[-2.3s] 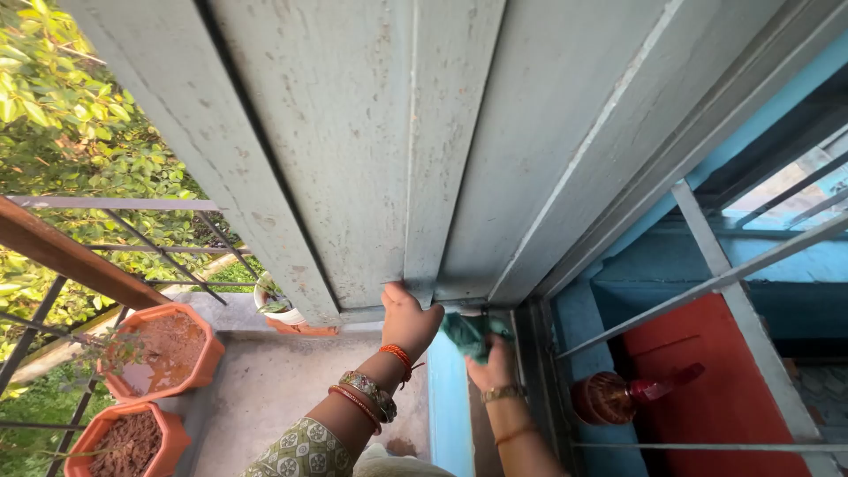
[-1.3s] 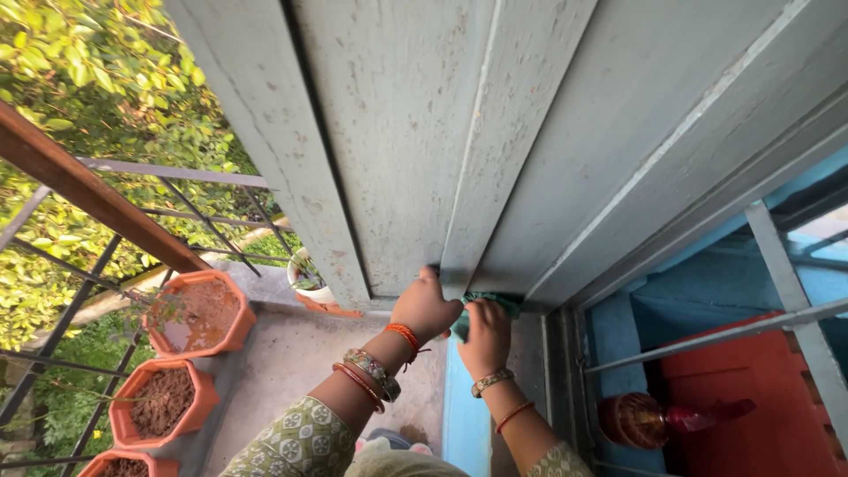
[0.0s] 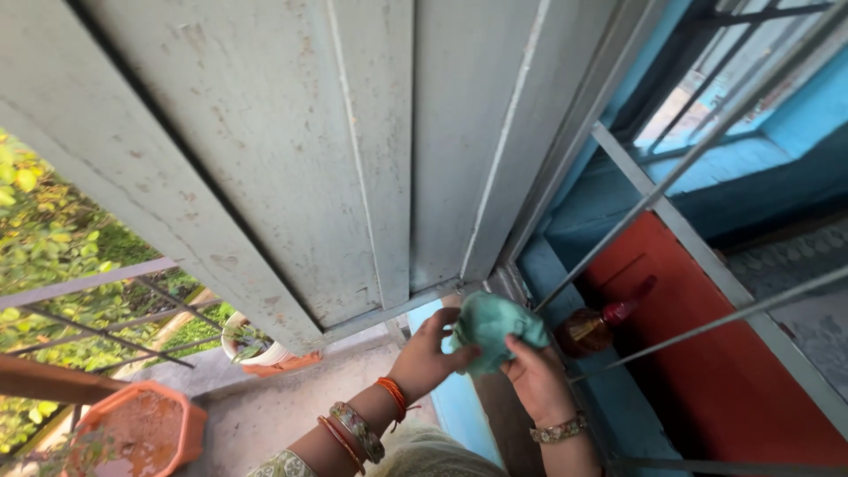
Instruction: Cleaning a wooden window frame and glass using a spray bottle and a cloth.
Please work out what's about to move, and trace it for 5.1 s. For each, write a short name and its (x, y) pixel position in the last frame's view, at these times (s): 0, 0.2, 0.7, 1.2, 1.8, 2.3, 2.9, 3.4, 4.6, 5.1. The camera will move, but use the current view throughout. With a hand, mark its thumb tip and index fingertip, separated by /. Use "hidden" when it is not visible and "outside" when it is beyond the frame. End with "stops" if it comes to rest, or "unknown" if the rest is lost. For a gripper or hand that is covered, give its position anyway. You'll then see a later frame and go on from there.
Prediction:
green cleaning cloth: (496, 329) (489, 339) (475, 351) (449, 343) (479, 320) (429, 326) (429, 335) (442, 358) (461, 325) (443, 344)
left hand: (477, 350)/(462, 316) (486, 386)/(462, 312) (447, 335)/(453, 325) (448, 350)/(451, 341) (425, 344)/(415, 333) (425, 329)/(434, 327) (424, 330)/(432, 328) (437, 322)/(447, 333) (445, 312)/(455, 304) (442, 328)/(438, 277)
right hand: (517, 332)/(505, 320) (501, 347)/(493, 336) (521, 319)/(503, 310) (457, 355)/(463, 327) (504, 310)/(503, 301) (459, 328)/(460, 289) (458, 348)/(457, 339) (448, 332)/(450, 323) (497, 306)/(474, 292) (490, 312)/(500, 284)

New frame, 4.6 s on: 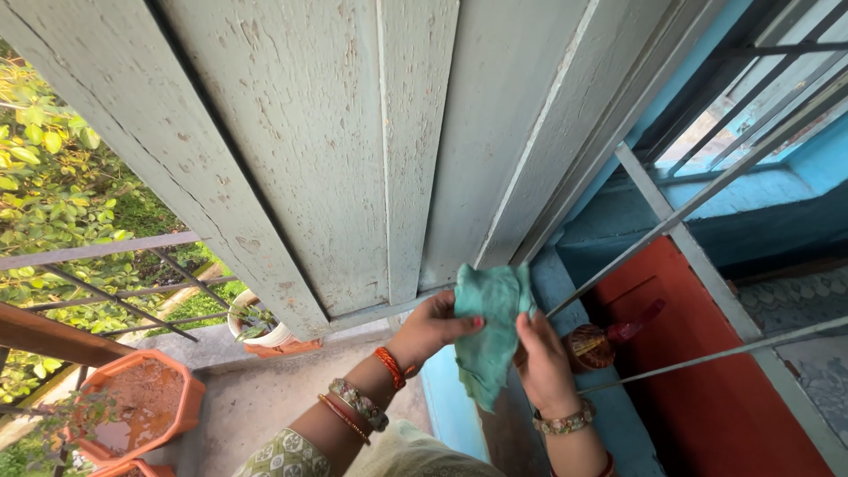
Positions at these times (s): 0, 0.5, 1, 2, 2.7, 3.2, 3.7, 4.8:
green cleaning cloth: (489, 329) (470, 346) (493, 334) (526, 367) (534, 368) (492, 395) hidden (439, 128)
spray bottle with red trigger: (606, 339) (606, 339) (606, 339) (606, 339) (595, 310) (591, 311) (841, 209) hidden
left hand: (475, 314)/(483, 307) (470, 330)/(471, 278) (462, 331)/(475, 270) (563, 323)/(570, 287) (599, 325)/(605, 280) (601, 339)/(586, 255) (727, 248)/outside unknown
right hand: (528, 314)/(505, 297) (520, 319)/(533, 292) (519, 337)/(509, 309) (538, 348)/(528, 340) (541, 354)/(537, 348) (509, 379)/(506, 363) unknown

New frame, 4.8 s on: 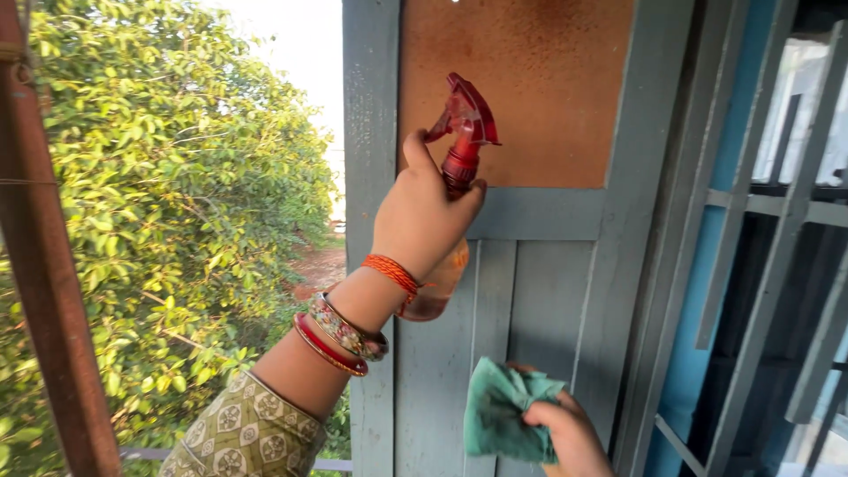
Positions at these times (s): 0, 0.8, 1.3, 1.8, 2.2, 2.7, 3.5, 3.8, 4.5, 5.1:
green cleaning cloth: (510, 411) (608, 335) (691, 363) (727, 436) outside outside outside (609, 405) (582, 90) outside
spray bottle with red trigger: (448, 205) (515, 291) (645, 262) (683, 362) outside outside outside hidden hidden hidden
left hand: (479, 186)/(421, 141) (557, 268)/(498, 225) (691, 247)/(618, 207) (717, 356)/(666, 291) outside/(609, 453) outside (590, 469)/(570, 436) (551, 171)/(563, 158) (462, 86)/(397, 70) (421, 93)/(365, 90)
right hand: (532, 415)/(506, 372) (626, 344)/(619, 315) (712, 372)/(698, 349) (743, 447)/(725, 420) outside outside outside (635, 392)/(620, 375) (567, 94)/(600, 79) outside

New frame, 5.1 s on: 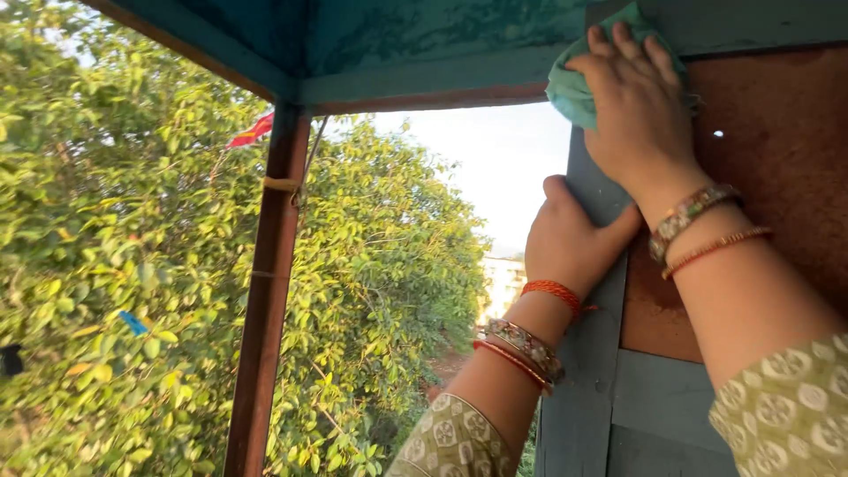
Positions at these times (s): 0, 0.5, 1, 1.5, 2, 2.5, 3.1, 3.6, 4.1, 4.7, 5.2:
green cleaning cloth: (610, 73) (595, 200) (611, 372) (784, 2) (655, 155) (667, 338) outside (677, 315) (647, 342) outside outside
left hand: (632, 203)/(564, 200) (499, 196)/(554, 203) (562, 192)/(559, 198) (616, 174)/(544, 169) (578, 153)/(537, 175) (614, 175)/(539, 171) (623, 180)/(547, 173) (619, 173)/(545, 168) (608, 185)/(536, 187) outside outside
right hand: (591, 101)/(573, 67) (582, 226)/(535, 199) (623, 396)/(566, 389) (772, 38)/outside (638, 186)/(608, 152) (677, 378)/(627, 339) outside (700, 336)/(676, 293) (646, 382)/(633, 365) outside outside

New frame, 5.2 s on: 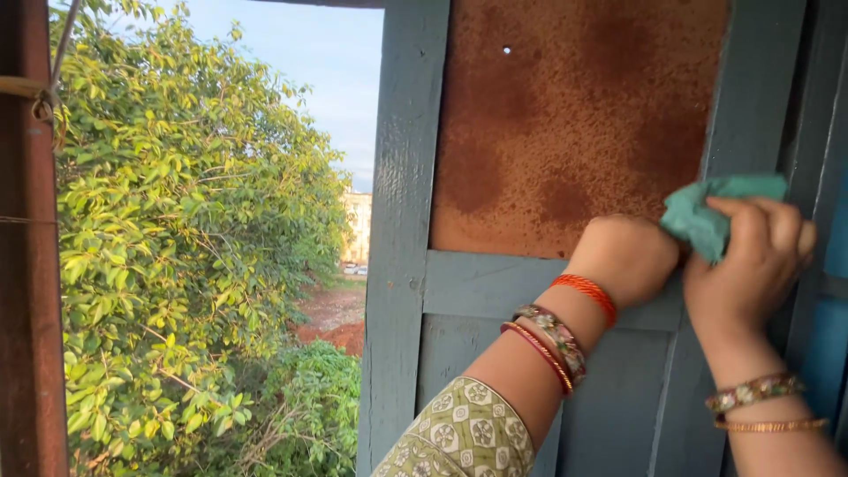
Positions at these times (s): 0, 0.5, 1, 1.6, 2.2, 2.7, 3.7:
green cleaning cloth: (716, 212) (723, 34) (748, 187) outside outside (482, 12) (402, 41)
left hand: (664, 251)/(654, 246) (650, 237)/(648, 226) (665, 263)/(660, 246) (602, 230)/(593, 214) (416, 28)/outside (378, 53)/outside (366, 70)/outside
right hand: (713, 236)/(715, 222) (731, 64)/(719, 2) (677, 257)/(700, 213) (679, 28)/outside (600, 43)/outside (509, 45)/outside (412, 80)/(391, 31)

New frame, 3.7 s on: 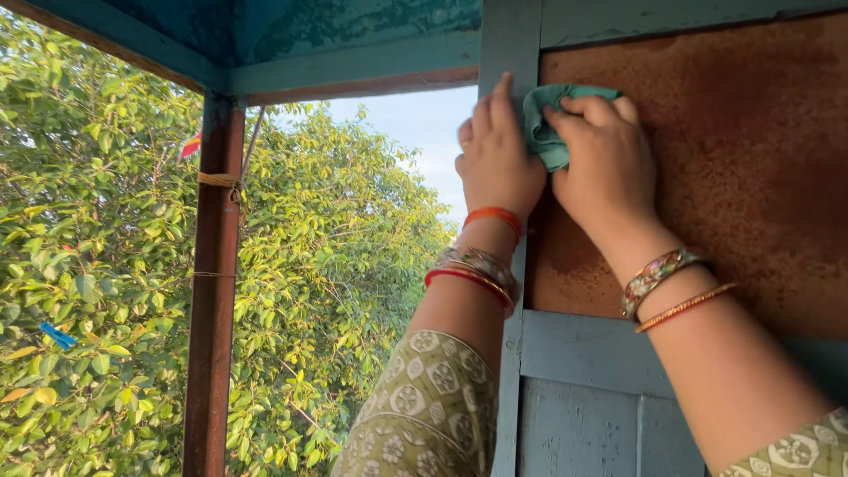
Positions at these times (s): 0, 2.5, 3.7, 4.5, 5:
green cleaning cloth: (559, 122) outside outside outside outside
left hand: (519, 149)/(504, 78) outside outside outside (817, 186)/(830, 159)
right hand: (568, 156)/(549, 114) outside outside outside outside

